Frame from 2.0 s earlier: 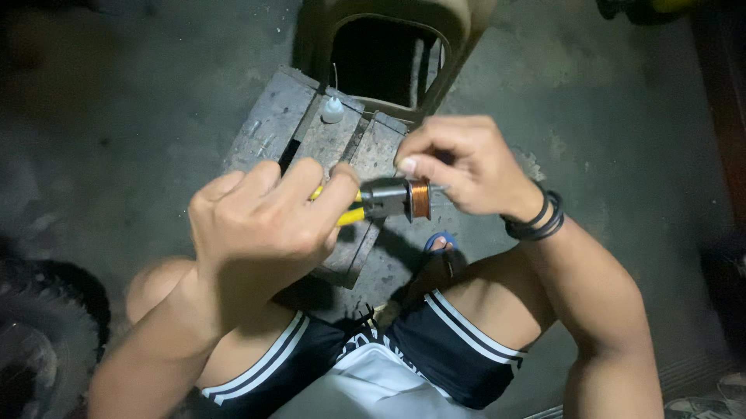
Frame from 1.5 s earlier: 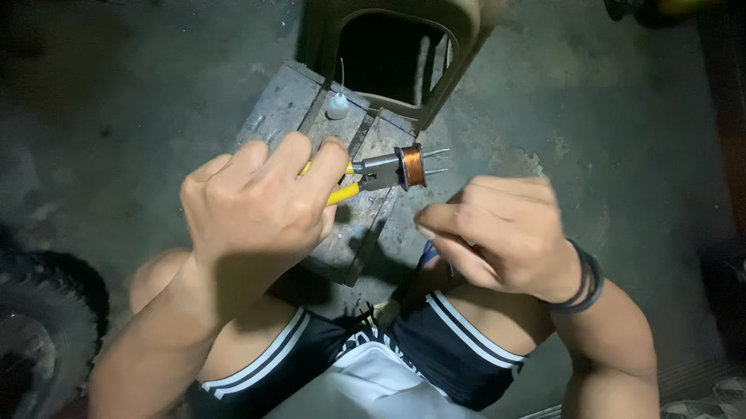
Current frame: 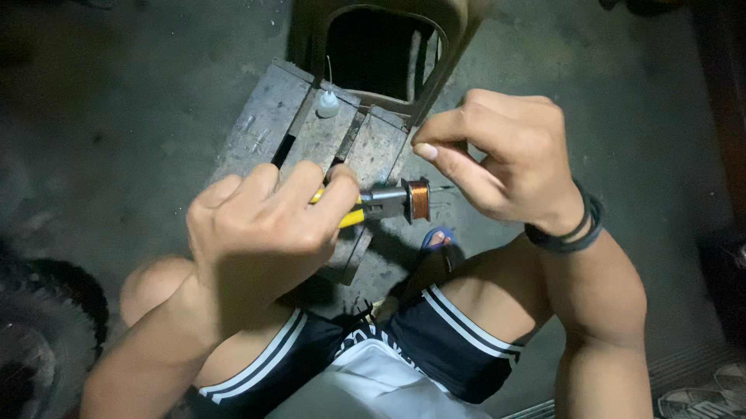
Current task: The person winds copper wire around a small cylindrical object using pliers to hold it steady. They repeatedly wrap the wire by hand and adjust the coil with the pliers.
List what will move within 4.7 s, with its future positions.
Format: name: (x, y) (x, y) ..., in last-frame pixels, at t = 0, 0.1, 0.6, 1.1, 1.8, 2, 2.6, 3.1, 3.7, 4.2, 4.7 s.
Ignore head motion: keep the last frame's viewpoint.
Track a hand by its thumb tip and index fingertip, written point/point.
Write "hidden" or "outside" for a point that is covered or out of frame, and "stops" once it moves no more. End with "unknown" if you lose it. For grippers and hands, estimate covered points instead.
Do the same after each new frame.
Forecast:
yellow-handled pliers: (371, 204) (370, 207) (349, 168) (367, 195) (345, 163) (346, 165) (360, 203) (348, 173) (356, 197) (362, 196) (355, 183)
bobbin with copper coil: (417, 200) (420, 202) (396, 157) (414, 192) (389, 151) (391, 153) (408, 199) (392, 164) (404, 191) (406, 189) (403, 173)
thin copper wire strand: (413, 147) (408, 147) (396, 211) (410, 159) (389, 208) (399, 221) (395, 155) (400, 222) (389, 168) hidden hidden
left hand: (324, 165)/(328, 189) (298, 167)/(327, 196) (276, 182)/(298, 172) (280, 201)/(317, 194) (270, 176)/(294, 160) (278, 171)/(302, 149) (291, 173)/(321, 182) (259, 181)/(295, 173) (295, 168)/(313, 180) (276, 193)/(317, 187) (286, 164)/(305, 172)
right hand: (422, 146)/(417, 145) (412, 139)/(412, 146) (403, 216)/(406, 220) (440, 141)/(416, 163) (391, 211)/(400, 217) (420, 237)/(406, 225) (398, 149)/(400, 155) (429, 215)/(416, 230) (398, 181)/(391, 183) (438, 198)/(429, 188) (410, 171)/(408, 174)

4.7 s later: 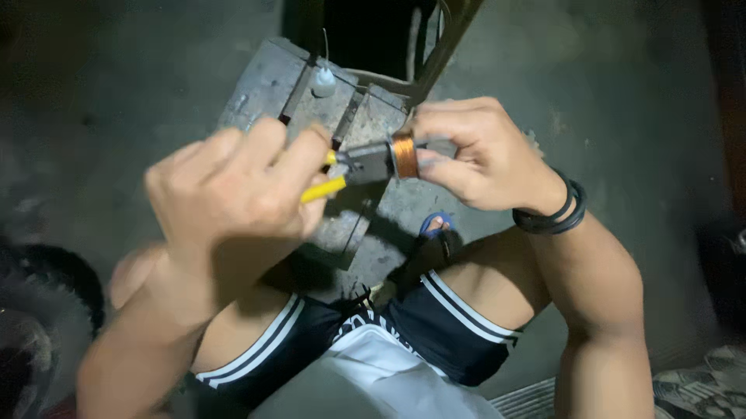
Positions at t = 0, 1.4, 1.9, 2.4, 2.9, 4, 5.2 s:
yellow-handled pliers: (354, 168) (372, 200) (360, 167) (362, 166) (352, 187) (335, 200) (337, 202)
bobbin with copper coil: (404, 157) (423, 196) (411, 157) (414, 152) (403, 163) (390, 187) (394, 195)
thin copper wire strand: hidden (409, 138) hidden hidden hidden (406, 151) (428, 187)
left hand: (281, 147)/(301, 155) (316, 145)/(326, 184) (300, 160)/(322, 157) (395, 185)/(367, 95) (358, 164)/(394, 117) (364, 229)/(393, 150) (366, 226)/(403, 171)
right hand: (412, 155)/(409, 158) (419, 132)/(415, 138) (430, 152)/(416, 161) (415, 163)/(402, 162) (424, 160)/(409, 162) (445, 142)/(407, 140) (435, 195)/(426, 199)

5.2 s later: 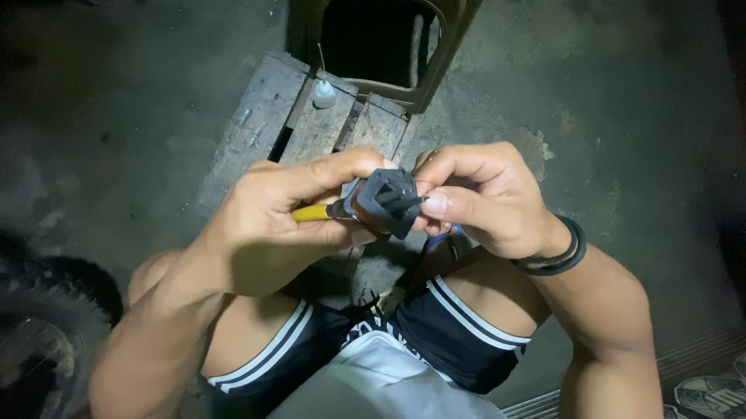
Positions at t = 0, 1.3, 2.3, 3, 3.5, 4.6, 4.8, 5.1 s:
yellow-handled pliers: (329, 211) (349, 240) (342, 183) (336, 174) (344, 179) (361, 207) (362, 208) (356, 205)
bobbin with copper coil: (385, 203) (405, 255) (397, 158) (390, 139) (397, 149) (403, 172) (401, 175) (389, 173)
thin copper wire strand: (420, 193) (429, 183) (435, 190) (430, 158) (427, 170) (446, 138) (443, 136) (464, 152)
left hand: (359, 233)/(393, 179) (395, 277)/(411, 222) (364, 196)/(386, 131) (371, 174)/(378, 109) (376, 174)/(388, 124) (402, 224)/(419, 139) (404, 229)/(425, 160) (400, 220)/(408, 149)
right hand: (427, 201)/(419, 205) (445, 180)/(444, 174) (445, 177)/(446, 190) (429, 164)/(440, 148) (420, 176)/(433, 157) (481, 131)/(457, 143) (447, 137)/(480, 121) (470, 150)/(484, 132)

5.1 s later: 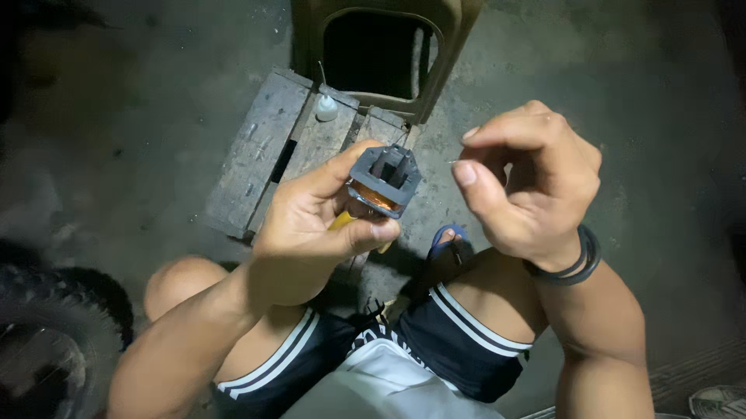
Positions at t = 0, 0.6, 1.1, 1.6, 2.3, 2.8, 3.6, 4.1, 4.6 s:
yellow-handled pliers: (353, 213) (351, 212) (362, 205) (364, 219) (408, 230) (409, 222) (402, 211) (402, 214) (397, 202)
bobbin with copper coil: (384, 182) (380, 180) (394, 172) (392, 191) (390, 192) (397, 193) (399, 190) (393, 183) (390, 167)
thin copper wire strand: (455, 161) (484, 136) (470, 156) (422, 163) (437, 201) (450, 176) (461, 164) (434, 169) (466, 152)
left hand: (394, 226)/(403, 159) (389, 230)/(392, 153) (398, 218)/(401, 142) (409, 233)/(404, 212) (424, 236)/(404, 219) (429, 231)/(392, 224) (421, 226)/(417, 193) (418, 221)/(404, 197) (407, 212)/(409, 158)
right hand: (460, 158)/(474, 142) (493, 132)/(498, 133) (487, 135)/(487, 149) (446, 155)/(426, 174) (435, 198)/(458, 202) (455, 172)/(465, 173) (475, 144)/(469, 147) (445, 168)/(442, 155) (473, 155)/(477, 152)

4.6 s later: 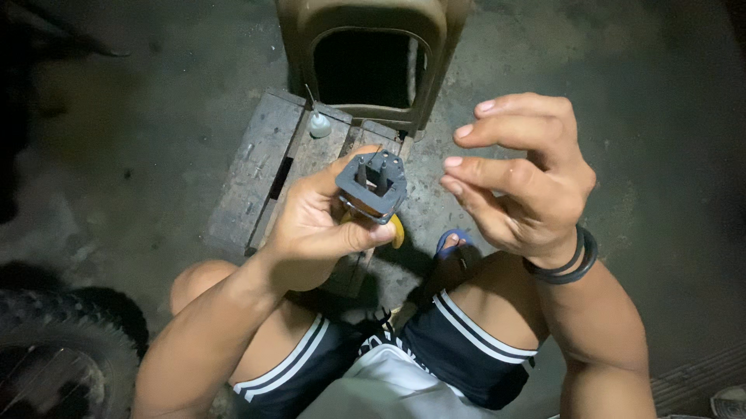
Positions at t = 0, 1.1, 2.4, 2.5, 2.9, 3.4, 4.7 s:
yellow-handled pliers: (380, 220) (364, 215) (364, 159) (361, 155) (342, 127) (338, 135) (329, 135)
bobbin with copper coil: (372, 186) (403, 197) (392, 128) (388, 124) (363, 108) (367, 111) (369, 117)
thin copper wire strand: (442, 171) (461, 153) (446, 169) (444, 167) (427, 167) (421, 168) (420, 162)
left hand: (390, 231)/(391, 177) (400, 237)/(418, 152) (366, 186)/(347, 161) (365, 185)/(351, 150) (335, 140)/(328, 83) (373, 156)/(347, 82) (359, 140)/(351, 99)
right hand: (449, 174)/(452, 170) (473, 146)/(481, 157) (450, 164)/(461, 175) (450, 162)/(460, 175) (435, 162)/(446, 177) (427, 166)/(437, 178) (425, 158)/(435, 170)

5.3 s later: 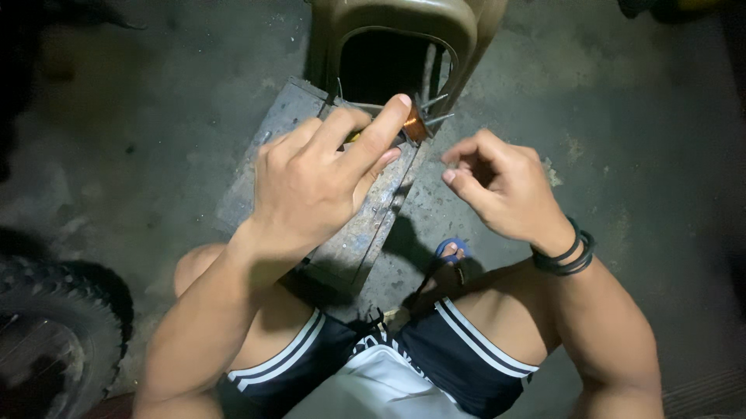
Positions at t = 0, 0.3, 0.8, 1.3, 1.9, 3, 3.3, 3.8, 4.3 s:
yellow-handled pliers: (371, 135) (375, 138) (389, 147) (389, 150) (385, 163) (395, 165) (394, 171) (379, 156) (393, 179)
bobbin with copper coil: (414, 123) (418, 129) (430, 140) (428, 144) (428, 161) (438, 166) (439, 171) (421, 145) (439, 175)
thin copper wire strand: (443, 165) hidden hidden hidden hidden hidden hidden hidden (420, 127)
left hand: (397, 142)/(402, 103) (400, 149)/(408, 109) (409, 157)/(419, 124) (360, 149)/(367, 131) (371, 157)/(354, 136) (364, 155)/(364, 127) (369, 151)/(350, 161) (352, 148)/(345, 138) (373, 171)/(360, 161)
right hand: (447, 171)/(448, 165) (454, 176)/(462, 95) (426, 153)/(427, 124) (425, 160)/(427, 129) (422, 183)/(427, 140) (430, 187)/(442, 142) (432, 191)/(440, 147) (453, 167)/(433, 125) (430, 126)/(427, 123)

